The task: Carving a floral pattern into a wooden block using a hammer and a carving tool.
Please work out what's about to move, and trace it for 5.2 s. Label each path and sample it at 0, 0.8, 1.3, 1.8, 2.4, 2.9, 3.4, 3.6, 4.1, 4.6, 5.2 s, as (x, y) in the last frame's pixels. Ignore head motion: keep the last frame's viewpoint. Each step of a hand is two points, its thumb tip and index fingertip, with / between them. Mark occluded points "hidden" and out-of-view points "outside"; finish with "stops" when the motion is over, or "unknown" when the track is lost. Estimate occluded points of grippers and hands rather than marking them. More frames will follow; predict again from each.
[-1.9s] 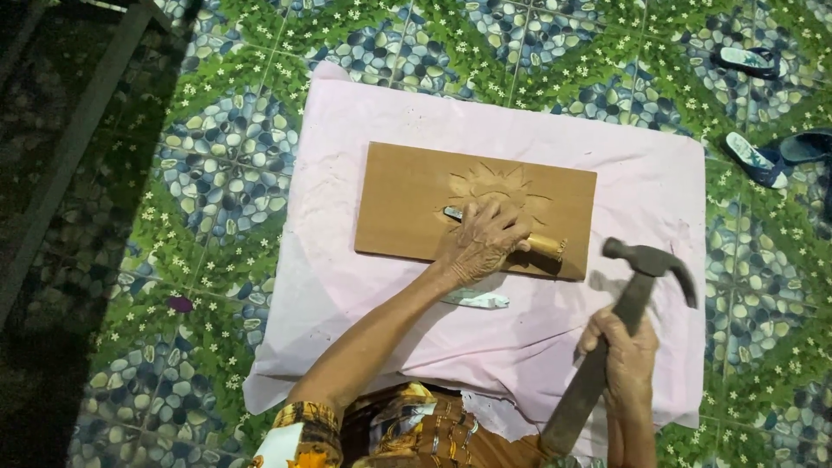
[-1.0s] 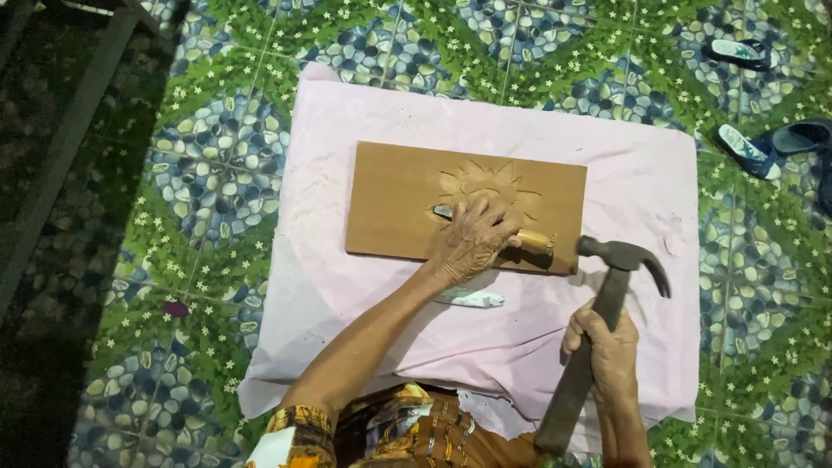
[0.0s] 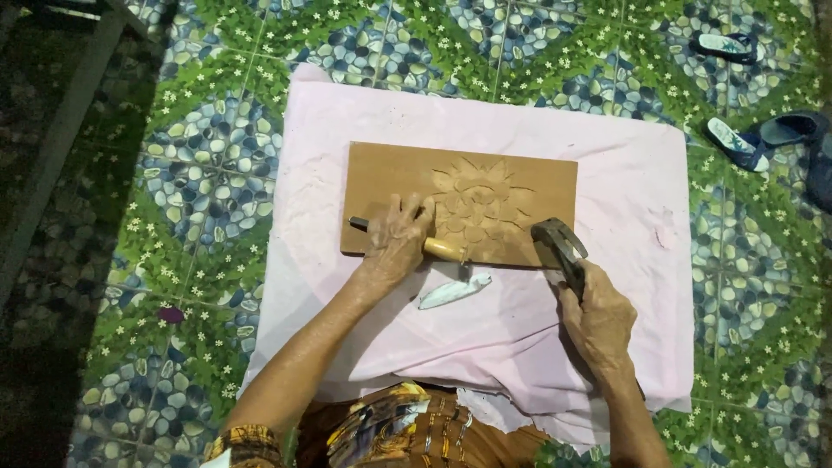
claw hammer with dark handle: (580, 286) (579, 282) (562, 283) (586, 270) (588, 261) (572, 261) stops
wooden-handled carving chisel: (410, 239) (412, 233) (400, 243) (327, 242) (326, 220) (379, 165) (389, 160) (389, 160) (391, 150) (380, 161) (387, 168)
left hand: (413, 242)/(429, 207) (415, 230)/(424, 218) (410, 249)/(426, 207) (339, 247)/(336, 223) (338, 232)/(330, 208) (341, 135)/(382, 138) (340, 130)/(390, 149) (341, 129)/(390, 151) (369, 130)/(390, 133) (340, 135)/(367, 128) (354, 142)/(380, 136)
right hand: (561, 285)/(576, 264) (560, 287)/(573, 265) (547, 290)/(557, 268) (569, 274)/(585, 259) (569, 256)/(586, 251) (545, 248)/(569, 255) (540, 249)/(565, 253) stops

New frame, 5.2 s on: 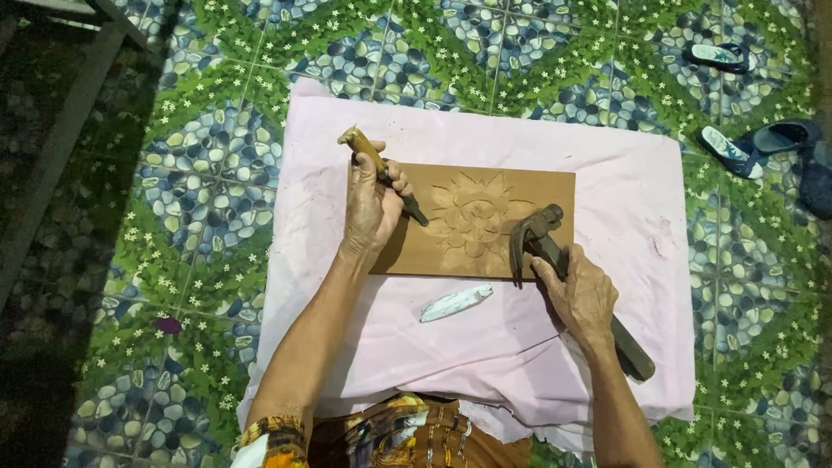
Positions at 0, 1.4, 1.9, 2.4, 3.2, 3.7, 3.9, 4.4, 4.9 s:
claw hammer with dark handle: (564, 270) (569, 258) (548, 229) (550, 250) (544, 244) (524, 224) (520, 241) (522, 214) (531, 225)
wooden-handled carving chisel: (386, 177) (429, 199) (443, 213) (422, 207) (419, 204) (427, 211) (422, 211) (420, 207) (399, 202)
left hand: (353, 151)/(379, 145) (452, 202)/(453, 182) (453, 214)/(452, 201) (441, 210)/(445, 203) (435, 204)/(437, 203) (436, 217)/(438, 194) (433, 213)/(434, 207) (434, 212)/(436, 192) (410, 200)/(410, 193)
right hand: (535, 259)/(564, 260) (554, 253)/(557, 257) (518, 232)/(519, 228) (524, 255)/(518, 224) (520, 245)/(509, 225) (497, 230)/(500, 205) (488, 228)/(499, 221) (495, 212)/(486, 188) (510, 236)/(515, 264)

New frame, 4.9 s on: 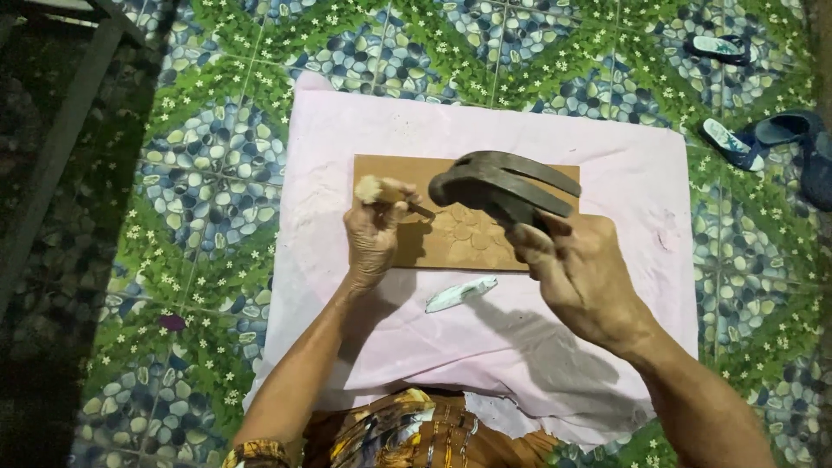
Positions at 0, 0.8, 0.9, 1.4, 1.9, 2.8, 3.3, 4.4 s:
claw hammer with dark handle: (530, 221) (531, 220) (528, 220) (526, 219) (493, 217) (516, 204) (528, 208) (502, 220)
left hand: (406, 196)/(406, 190) (390, 201)/(385, 193) (393, 202)/(389, 193) (408, 203)/(404, 194) (414, 205)/(411, 191) (401, 199)/(400, 189) (392, 200)/(387, 189) (420, 212)/(423, 204)
right hand: (509, 233)/(514, 261) (516, 225)/(518, 272) (514, 223)/(514, 268) (511, 222)/(514, 266) (464, 215)/(466, 205) (504, 217)/(506, 244) (520, 209)/(523, 256) (472, 215)/(469, 215)

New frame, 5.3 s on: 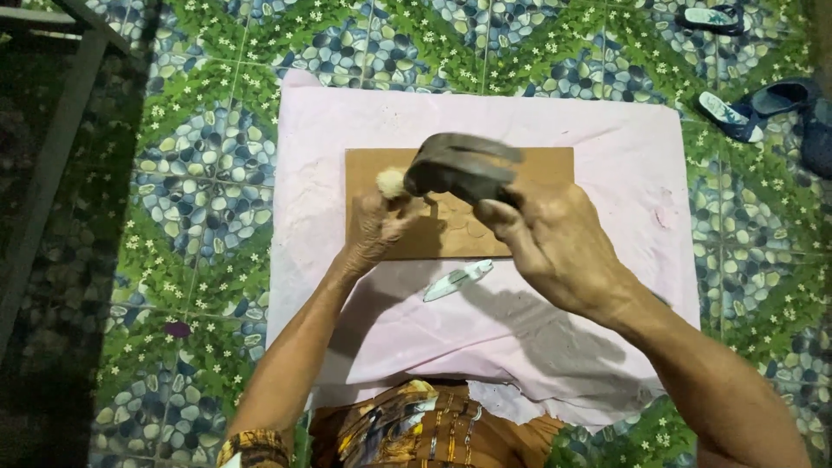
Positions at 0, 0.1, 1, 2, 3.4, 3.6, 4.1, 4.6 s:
claw hammer with dark handle: (501, 198) (505, 202) (492, 212) (513, 205) (500, 249) (512, 239) (546, 229) (542, 231)
wooden-handled carving chisel: (402, 192) (393, 191) (395, 192) (375, 203) (393, 220) (386, 226) (363, 214) (373, 220)
left hand: (416, 203)/(417, 192) (409, 196)/(410, 179) (415, 206)/(413, 195) (388, 204)/(387, 190) (438, 223)/(430, 211) (405, 223)/(406, 221) (366, 216)/(360, 205) (385, 221)/(381, 212)
right hand: (494, 206)/(482, 208) (507, 219)/(490, 232) (452, 214)/(465, 216) (499, 211)/(509, 252) (456, 248)/(457, 223) (489, 231)/(477, 226) (539, 221)/(538, 273) (530, 223)/(530, 272)

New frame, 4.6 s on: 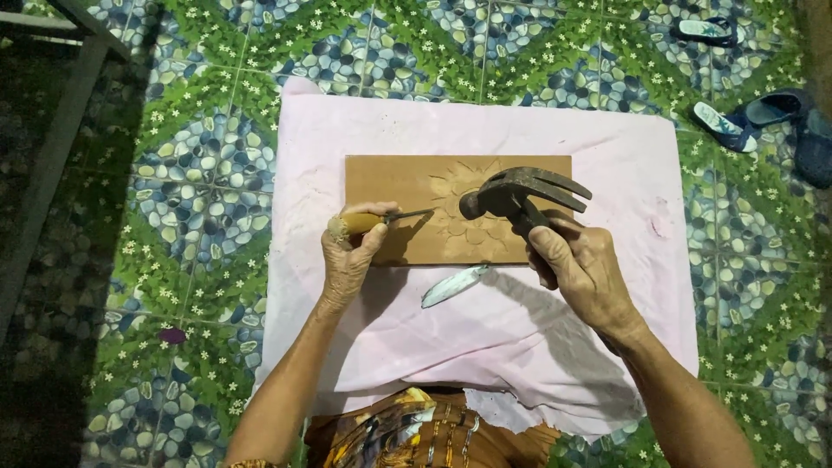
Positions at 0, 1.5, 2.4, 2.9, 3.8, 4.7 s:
claw hammer with dark handle: (542, 234) (562, 273) (561, 274) (560, 273) (597, 273) (594, 291)
wooden-handled carving chisel: (374, 221) (351, 212) (396, 235) (399, 234) (331, 248) (401, 228)
left hand: (387, 223)/(383, 213) (373, 211)/(367, 205) (422, 249)/(432, 211) (422, 246)/(428, 219) (362, 246)/(351, 232) (445, 236)/(439, 236)
right hand: (531, 226)/(530, 275) (558, 234)/(541, 246) (549, 240)/(542, 249) (547, 240)/(542, 249) (579, 237)/(581, 238) (582, 260)/(578, 262)

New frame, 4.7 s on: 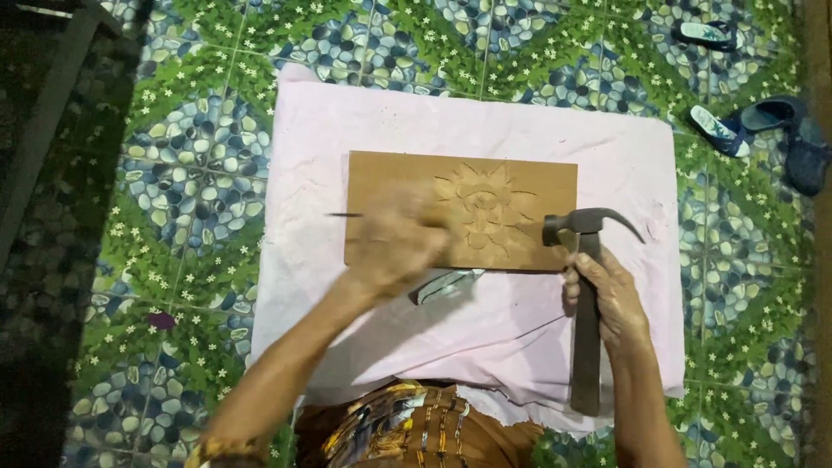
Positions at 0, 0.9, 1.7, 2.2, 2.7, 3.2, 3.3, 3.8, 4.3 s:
claw hammer with dark handle: (588, 286) (574, 290) (573, 291) (574, 291) (607, 278) (650, 265) (651, 257) (626, 253) (668, 239)
wooden-handled carving chisel: (397, 218) (517, 226) (508, 232) (505, 235) (509, 220) (503, 212) (504, 212) (500, 206) (504, 204)
left hand: (441, 227)/(435, 228) (567, 232)/(563, 208) (553, 244)/(542, 227) (550, 247)/(534, 230) (542, 218)/(532, 210) (540, 211)/(529, 198) (532, 206)/(525, 198) (535, 195)/(531, 187) (535, 191)/(528, 184)
right hand: (577, 255)/(573, 256) (566, 250)/(563, 256) (566, 254)/(561, 261) (564, 256)/(560, 263) (601, 246)/(595, 247) (639, 243)/(630, 236) (633, 241)/(626, 232) (605, 227)/(605, 225) (649, 219)/(642, 213)

